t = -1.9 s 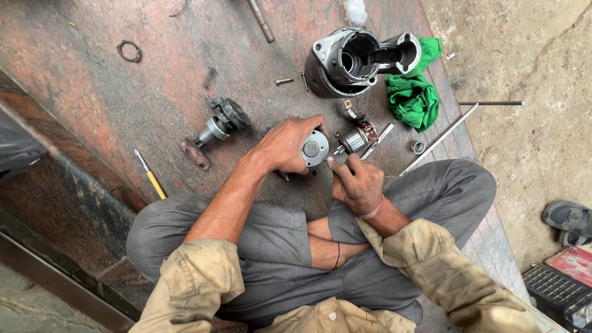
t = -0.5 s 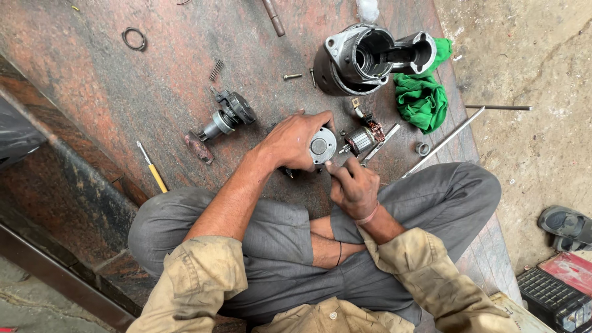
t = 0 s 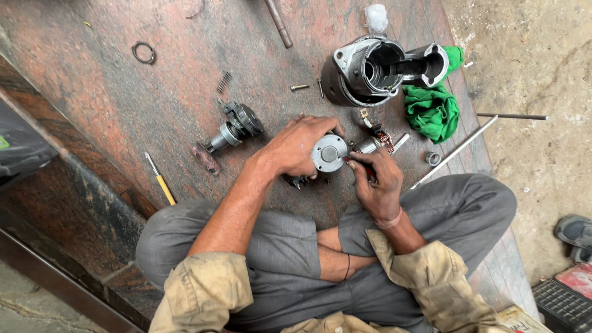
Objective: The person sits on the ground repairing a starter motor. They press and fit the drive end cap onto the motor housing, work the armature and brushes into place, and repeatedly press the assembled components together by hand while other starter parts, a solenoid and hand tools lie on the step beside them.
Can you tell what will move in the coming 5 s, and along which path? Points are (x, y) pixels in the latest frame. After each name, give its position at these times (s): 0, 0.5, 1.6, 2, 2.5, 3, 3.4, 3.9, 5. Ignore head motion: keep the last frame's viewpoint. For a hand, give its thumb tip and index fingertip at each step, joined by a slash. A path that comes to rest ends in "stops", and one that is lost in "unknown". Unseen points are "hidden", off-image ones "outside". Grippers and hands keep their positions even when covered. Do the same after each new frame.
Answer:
cylindrical solenoid with round silver end face: (329, 154) (330, 159) (327, 162) (326, 164) (325, 164) (322, 163) (331, 159) stops
thin red metal scraper blade: (355, 162) (354, 155) (345, 152) (345, 152) (340, 148) (371, 169) (473, 202) outside hidden
left hand: (317, 174)/(335, 134) (321, 185)/(330, 136) (317, 181)/(332, 145) (313, 178)/(332, 147) (311, 179)/(329, 151) (304, 181)/(333, 146) (241, 176)/(232, 147) (122, 280)/(88, 283) (83, 193)/(63, 188)
right hand: (352, 163)/(355, 154) (352, 155)/(352, 147) (364, 170)/(343, 149) (365, 169)/(344, 147) (358, 165)/(337, 145) (372, 175)/(367, 164) (473, 212)/(476, 197) outside unknown

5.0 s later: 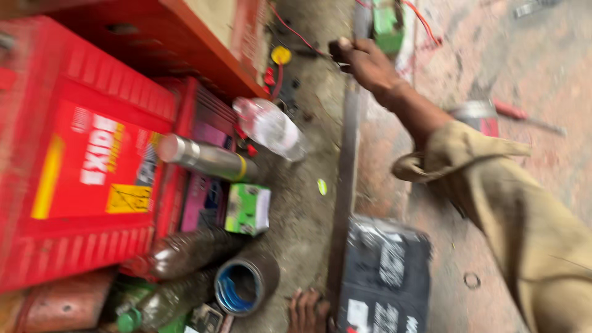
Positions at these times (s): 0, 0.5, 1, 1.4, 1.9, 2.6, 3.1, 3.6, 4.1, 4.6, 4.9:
thin red metal scraper blade: (337, 52) (361, 63) (383, 73) (399, 81) (543, 254) outside outside outside outside outside outside
left hand: (332, 306)/(327, 295) (326, 279)/(322, 277) unknown
right hand: (326, 22)/(312, 37) outside (266, 49)/(244, 19) (399, 82)/(408, 78) outside outside outside outside outside outside outside

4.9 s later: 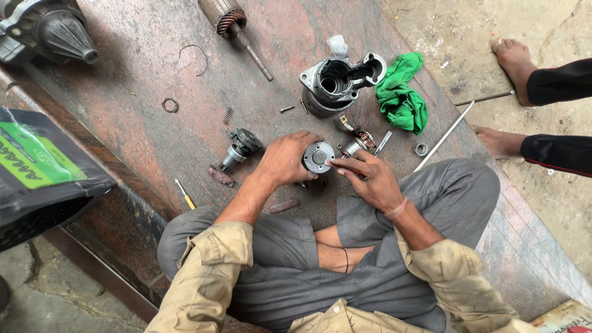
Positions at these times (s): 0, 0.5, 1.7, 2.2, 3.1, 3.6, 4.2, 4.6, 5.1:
cylindrical solenoid with round silver end face: (319, 157) (327, 162) stops
thin red metal scraper blade: (345, 167) (350, 174) (340, 172) (337, 171) (335, 170) (333, 172) stops
left hand: (313, 177)/(320, 139) (323, 180)/(326, 145) (322, 184)/(324, 147) (322, 182)/(322, 146) (322, 181)/(321, 147) (323, 186)/(322, 150) (323, 187)/(322, 150) (323, 181)/(321, 150) (322, 179)/(325, 143)

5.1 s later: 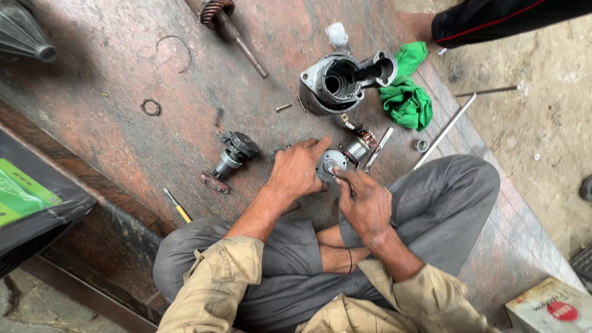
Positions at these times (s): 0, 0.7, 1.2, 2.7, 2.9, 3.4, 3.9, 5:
thin red metal scraper blade: (339, 178) (337, 173) (336, 172) (334, 164) (349, 163) (344, 175) (345, 177) (351, 187)
right hand: (340, 180)/(336, 169) (340, 179)/(336, 169) (339, 177)/(337, 168) (338, 168)/(336, 160) (349, 168)/(348, 150) (346, 179)/(342, 166) (346, 185)/(339, 167) (340, 186)/(333, 167)

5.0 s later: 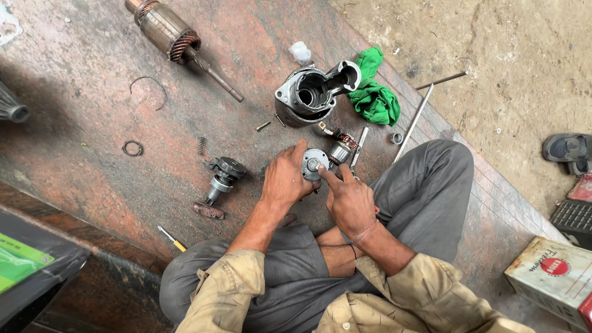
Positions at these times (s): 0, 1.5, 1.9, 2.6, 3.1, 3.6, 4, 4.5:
left hand: (318, 183)/(304, 147) (315, 176)/(299, 146) (312, 173)/(299, 147) (317, 181)/(305, 143) (319, 179)/(307, 144) (312, 176)/(305, 142) stops
right hand: (332, 187)/(322, 170) (324, 184)/(314, 164) (322, 180)/(310, 160) (325, 179)/(316, 165) stops

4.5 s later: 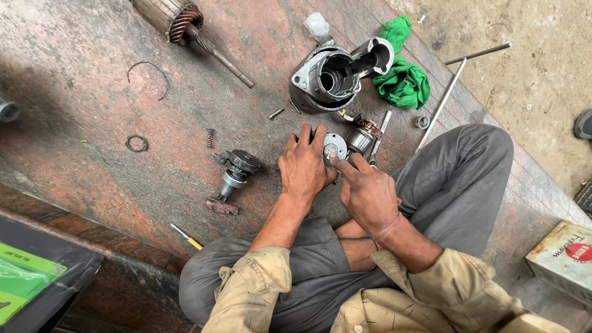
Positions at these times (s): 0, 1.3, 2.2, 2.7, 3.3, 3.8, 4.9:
thin red metal scraper blade: (355, 172) (343, 168) (340, 166) (337, 165) stops

